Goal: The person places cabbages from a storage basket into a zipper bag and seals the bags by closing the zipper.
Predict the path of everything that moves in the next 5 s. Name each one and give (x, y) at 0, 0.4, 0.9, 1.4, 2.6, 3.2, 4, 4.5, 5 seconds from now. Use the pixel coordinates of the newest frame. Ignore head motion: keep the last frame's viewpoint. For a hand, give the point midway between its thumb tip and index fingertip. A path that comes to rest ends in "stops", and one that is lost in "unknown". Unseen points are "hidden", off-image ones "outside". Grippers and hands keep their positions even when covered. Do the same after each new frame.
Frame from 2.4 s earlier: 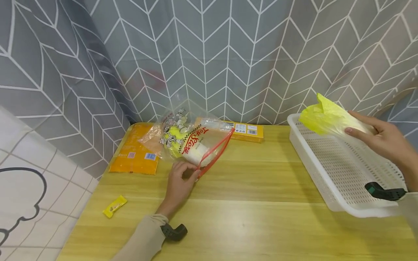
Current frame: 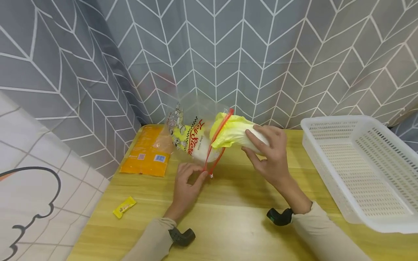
baby napa cabbage: (237, 132) (231, 151) (235, 135) (223, 147) (219, 135) (213, 134) (219, 135) (223, 137) (221, 132)
right hand: (241, 142) (237, 150) (241, 144) (231, 153) (223, 145) (222, 147) (230, 143) (232, 151) (233, 145)

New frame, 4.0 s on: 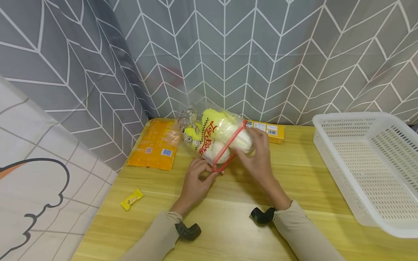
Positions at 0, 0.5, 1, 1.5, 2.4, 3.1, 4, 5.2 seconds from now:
clear Toy Story zipper bag: (207, 132) (206, 132) (207, 131) (204, 127) (208, 130) (206, 131) (205, 131) (217, 143)
baby napa cabbage: (206, 145) (206, 145) (205, 145) (204, 143) (204, 143) (203, 144) (203, 144) (220, 155)
left hand: (214, 175) (215, 175) (214, 175) (212, 174) (213, 174) (213, 173) (214, 172) (249, 179)
right hand: (237, 140) (240, 147) (241, 141) (236, 140) (238, 139) (235, 141) (246, 148) (261, 158)

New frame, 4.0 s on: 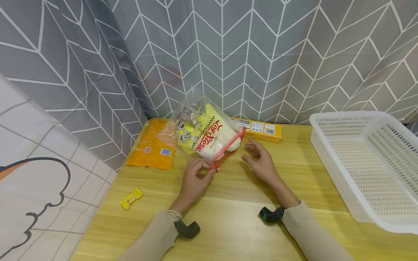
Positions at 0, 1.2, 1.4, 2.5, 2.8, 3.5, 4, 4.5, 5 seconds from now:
clear Toy Story zipper bag: (204, 130) (215, 142) (216, 142) (217, 142) (219, 143) (230, 158) (237, 164) (236, 167) (239, 168)
baby napa cabbage: (218, 127) (228, 131) (228, 132) (228, 130) (230, 132) (233, 143) (231, 149) (229, 151) (229, 153)
baby napa cabbage: (201, 144) (218, 154) (219, 155) (222, 155) (225, 156) (244, 166) (253, 167) (254, 168) (257, 166)
left hand: (212, 171) (247, 177) (248, 176) (207, 158) (205, 155) (200, 147) (199, 148) (200, 155) (204, 163)
right hand: (244, 147) (259, 156) (259, 157) (246, 178) (254, 173) (276, 163) (280, 152) (285, 155) (280, 150)

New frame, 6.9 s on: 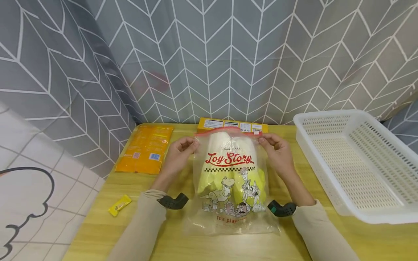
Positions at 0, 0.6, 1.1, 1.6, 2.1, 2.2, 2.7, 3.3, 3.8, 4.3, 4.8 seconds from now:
clear Toy Story zipper bag: (231, 179) (223, 164) (218, 165) (220, 163) (220, 169) (220, 169) (227, 177) (228, 181) (225, 179) stops
baby napa cabbage: (216, 165) (208, 163) (203, 166) (206, 164) (206, 169) (206, 168) (213, 170) hidden hidden hidden hidden
baby napa cabbage: (248, 170) (239, 168) (234, 171) (238, 170) (235, 178) (236, 179) (238, 185) (235, 192) (236, 192) stops
left hand: (196, 143) (176, 132) (174, 133) (172, 133) (173, 127) (178, 127) (230, 138) (239, 148) (236, 146) (229, 144) (225, 144)
right hand: (259, 137) (269, 130) (262, 134) (269, 128) (258, 137) (256, 138) (247, 144) (242, 150) (252, 144) (257, 140) (259, 137)

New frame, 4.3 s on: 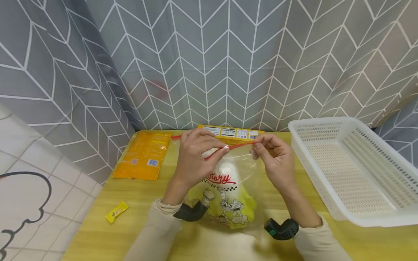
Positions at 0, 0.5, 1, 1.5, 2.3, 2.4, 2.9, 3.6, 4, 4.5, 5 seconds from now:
clear Toy Story zipper bag: (223, 182) (222, 182) (225, 187) (223, 187) (227, 178) (227, 178) (232, 173) (235, 169) (237, 167) (237, 167) (231, 164)
baby napa cabbage: hidden hidden hidden hidden (211, 177) (211, 176) (214, 173) (218, 168) (219, 167) (219, 166) (215, 162)
baby napa cabbage: (234, 196) (235, 193) (237, 200) (237, 197) (243, 185) (243, 185) (246, 180) (250, 174) (251, 173) (252, 172) (246, 169)
left hand: (225, 148) (222, 148) (228, 152) (225, 150) (214, 143) (213, 142) (207, 140) (196, 137) (190, 136) (186, 135) (184, 132)
right hand: (252, 144) (254, 141) (250, 144) (256, 144) (271, 137) (272, 137) (276, 135) (286, 132) (289, 131) (291, 131) (284, 133)

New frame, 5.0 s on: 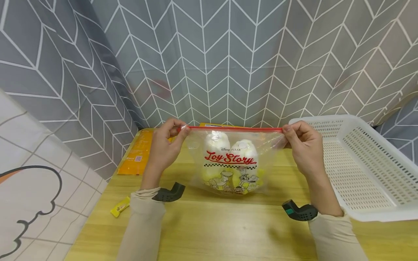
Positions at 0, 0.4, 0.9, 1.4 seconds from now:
clear Toy Story zipper bag: (231, 160) (231, 187) (227, 189) (228, 197)
baby napa cabbage: (216, 159) (211, 184) (211, 184) (211, 189)
baby napa cabbage: (246, 165) (249, 195) (246, 191) (248, 198)
left hand: (186, 129) (188, 138) (193, 148) (194, 159)
right hand: (282, 131) (270, 140) (259, 148) (259, 161)

